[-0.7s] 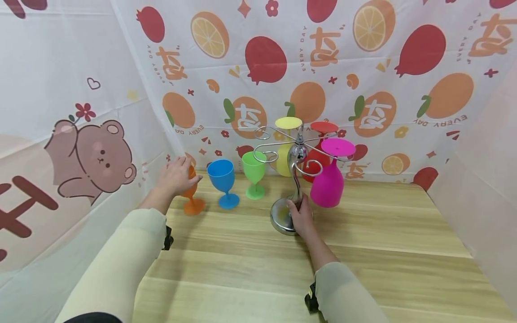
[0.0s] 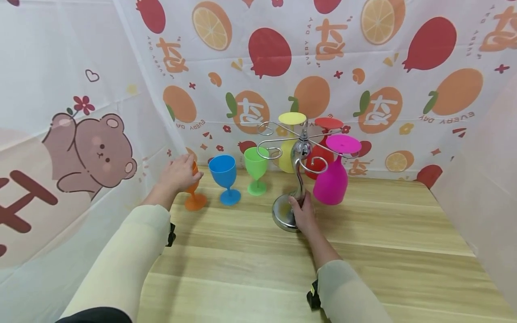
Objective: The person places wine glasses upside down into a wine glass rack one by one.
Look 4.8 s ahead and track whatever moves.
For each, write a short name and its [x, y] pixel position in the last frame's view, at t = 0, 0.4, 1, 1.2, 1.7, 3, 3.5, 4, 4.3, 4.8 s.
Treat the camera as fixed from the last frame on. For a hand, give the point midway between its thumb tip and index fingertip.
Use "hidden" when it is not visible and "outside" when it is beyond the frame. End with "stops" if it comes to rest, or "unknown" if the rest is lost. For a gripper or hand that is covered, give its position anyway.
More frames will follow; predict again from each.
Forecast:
orange plastic wine glass: [192, 186] [191, 186] [190, 186] [190, 185] [193, 185] [272, 224] [278, 209] [288, 197] [289, 195] [291, 191]
left hand: [183, 164] [184, 165] [182, 166] [182, 166] [181, 169] [255, 203] [265, 192] [276, 194] [278, 193] [269, 190]
right hand: [282, 193] [283, 193] [282, 193] [282, 193] [281, 193] [273, 216] [278, 209] [276, 205] [278, 202] [281, 199]

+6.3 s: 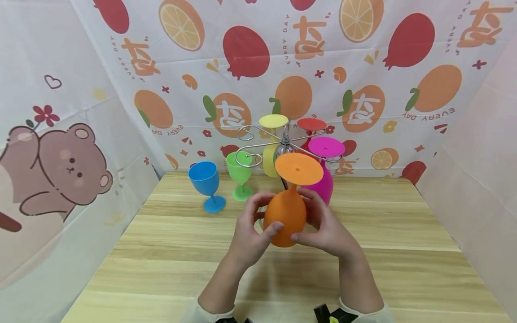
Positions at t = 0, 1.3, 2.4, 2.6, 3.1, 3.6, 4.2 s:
orange plastic wine glass: [288, 205] [304, 201] [307, 195] [306, 195] [302, 193] [298, 194] [297, 194]
left hand: [266, 207] [276, 214] [280, 211] [280, 210] [278, 208] stops
right hand: [279, 213] [293, 209] [301, 204] stops

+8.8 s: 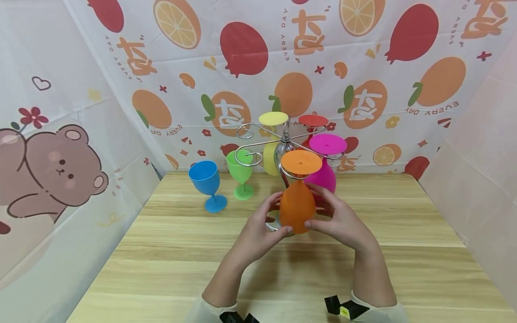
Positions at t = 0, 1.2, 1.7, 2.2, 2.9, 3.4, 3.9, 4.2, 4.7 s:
orange plastic wine glass: [298, 196] [298, 197] [297, 197] [297, 197] [297, 197] [299, 198] [305, 195] [310, 190] [316, 186]
left hand: [276, 211] [271, 204] [263, 192] [276, 190] [280, 195] stops
right hand: [292, 204] [295, 201] [296, 197] [296, 196] [289, 198] [290, 198] [294, 194] [299, 189] [304, 185]

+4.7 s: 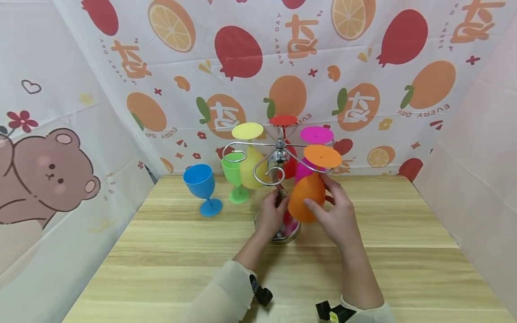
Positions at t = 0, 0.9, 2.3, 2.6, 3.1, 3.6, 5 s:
blue plastic wine glass: [202, 188] [202, 188] [202, 188] [203, 186] [202, 192] [209, 201] [257, 213]
chrome wine glass rack: [279, 175] [276, 175] [268, 170] stops
left hand: [275, 197] [272, 199] [198, 170] [199, 173] [197, 173] [194, 172] [231, 186]
right hand: [298, 186] [310, 184] [256, 206] [263, 198] [270, 195] [269, 193] [254, 216]

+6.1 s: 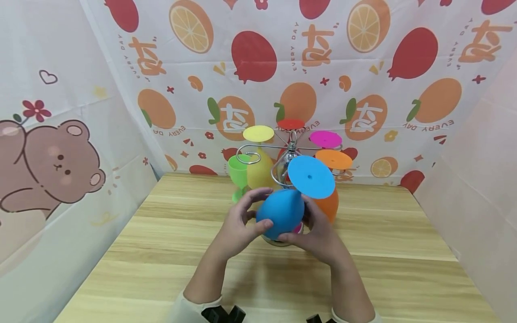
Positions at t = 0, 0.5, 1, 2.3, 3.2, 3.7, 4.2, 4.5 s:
right hand: [272, 213] [274, 212] [276, 212] [283, 204] stops

